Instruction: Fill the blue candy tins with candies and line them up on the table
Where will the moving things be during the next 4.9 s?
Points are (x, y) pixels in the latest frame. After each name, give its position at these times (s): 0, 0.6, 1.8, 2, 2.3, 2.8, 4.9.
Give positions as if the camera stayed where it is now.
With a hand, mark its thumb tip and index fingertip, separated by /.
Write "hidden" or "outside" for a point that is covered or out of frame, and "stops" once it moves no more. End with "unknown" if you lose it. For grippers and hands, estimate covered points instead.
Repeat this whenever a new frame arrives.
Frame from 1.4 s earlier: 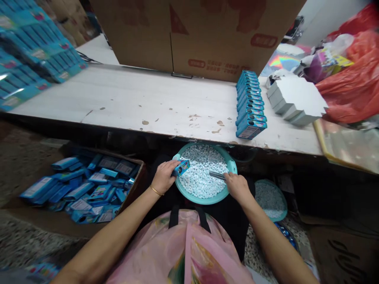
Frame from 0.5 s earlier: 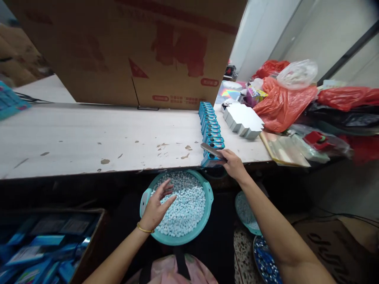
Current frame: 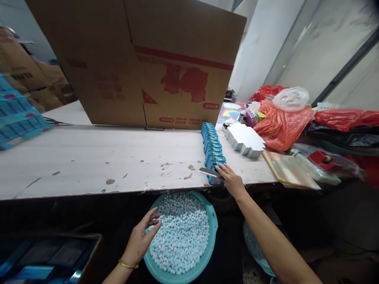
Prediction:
metal scoop: (210, 173) (216, 160) (205, 143) (204, 135) (202, 136) (203, 129) hidden
left hand: (159, 223)/(158, 208) (154, 182)/(151, 173) (156, 174)/(150, 166) stops
right hand: (225, 176)/(216, 166) (224, 170)/(221, 160) (211, 149)/(210, 145) (209, 141)/(208, 140) (206, 139)/(207, 139) (206, 133)/(206, 133) unknown

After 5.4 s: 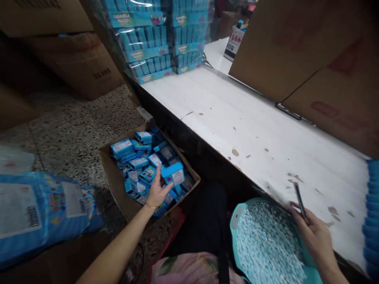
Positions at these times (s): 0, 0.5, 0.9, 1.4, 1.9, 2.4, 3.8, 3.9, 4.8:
metal scoop: (300, 202) (289, 267) (305, 276) (310, 272) (273, 238) (320, 282) (295, 264) (309, 275) outside
blue candy tin: (173, 174) (214, 259) (271, 275) (263, 255) (258, 239) (271, 242) (265, 229) (269, 234) (275, 243)
left hand: (172, 181)/(162, 166) (216, 246)/(214, 230) (263, 270)/(248, 241) (268, 269)/(259, 242) (262, 251)/(255, 228) (275, 257)/(275, 237) (264, 239)/(260, 221) (266, 243)/(265, 226) (270, 250)/(273, 235)
right hand: (294, 211)/(293, 203) outside/(278, 260) outside/(294, 270) outside/(315, 279) (272, 244)/(270, 234) outside outside/(301, 267) outside/(319, 281) outside

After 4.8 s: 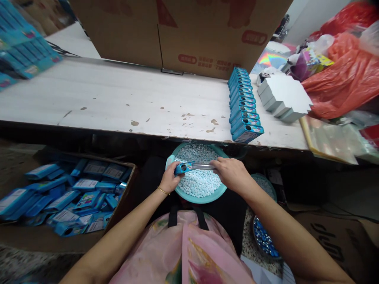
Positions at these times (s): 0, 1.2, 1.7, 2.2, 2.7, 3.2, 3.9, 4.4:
metal scoop: (203, 166) (197, 170) (210, 172) (203, 172) (197, 170) (207, 166) (243, 144) (244, 116)
blue candy tin: (184, 168) (181, 172) (178, 169) (172, 166) (182, 171) (183, 170) (184, 137) (188, 114)
left hand: (183, 174)/(182, 164) (185, 176)/(185, 166) (176, 175)/(174, 166) (173, 172)/(169, 164) (184, 176)/(184, 166) (181, 177)/(181, 166) (186, 146)/(178, 138) (190, 122)/(178, 116)
right hand: (214, 171)/(212, 167) (208, 174)/(206, 169) (216, 176)/(214, 172) (209, 177)/(206, 171) (208, 174)/(207, 170) (218, 172)/(216, 166) (247, 153)/(244, 149) (254, 129)/(252, 120)

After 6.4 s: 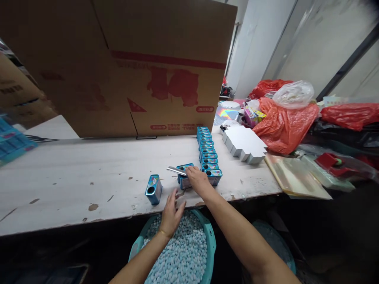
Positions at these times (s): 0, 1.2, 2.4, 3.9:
metal scoop: (178, 171) (195, 196) (205, 187) (205, 187)
blue candy tin: (186, 180) (186, 157) stops
blue candy tin: (154, 189) (155, 194) (185, 164) (185, 164)
left hand: (183, 203)/(179, 190) (152, 192)/(157, 178) (159, 180)/(154, 172) (156, 181)/(152, 174)
right hand: (189, 174)/(186, 172) (201, 204)/(196, 198) (212, 183)/(210, 172) (199, 142)/(202, 141)

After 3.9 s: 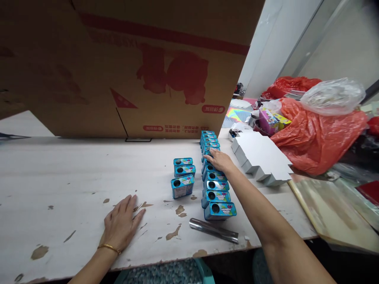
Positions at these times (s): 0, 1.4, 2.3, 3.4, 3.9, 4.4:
metal scoop: (213, 230) (213, 230) (213, 230) hidden outside outside
blue candy tin: (182, 186) (181, 189) (191, 144) hidden hidden hidden
left hand: (141, 210)/(137, 196) (140, 211)/(136, 198) (139, 211)/(136, 198) outside outside outside
right hand: (204, 155)/(208, 152) (180, 190)/(173, 163) (190, 144)/(189, 127) unknown

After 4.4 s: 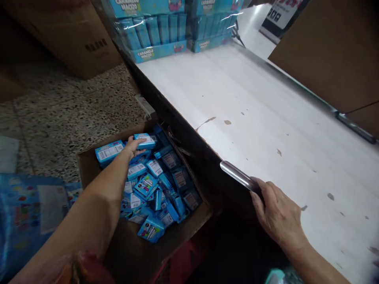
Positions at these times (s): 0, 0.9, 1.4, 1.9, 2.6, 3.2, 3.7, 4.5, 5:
metal scoop: (239, 177) (239, 179) (239, 178) (238, 177) (243, 175) outside outside outside outside
right hand: (252, 193)/(253, 178) (253, 194)/(252, 177) (254, 195)/(254, 178) (254, 194)/(255, 179) (268, 202)/(262, 187) outside outside outside unknown

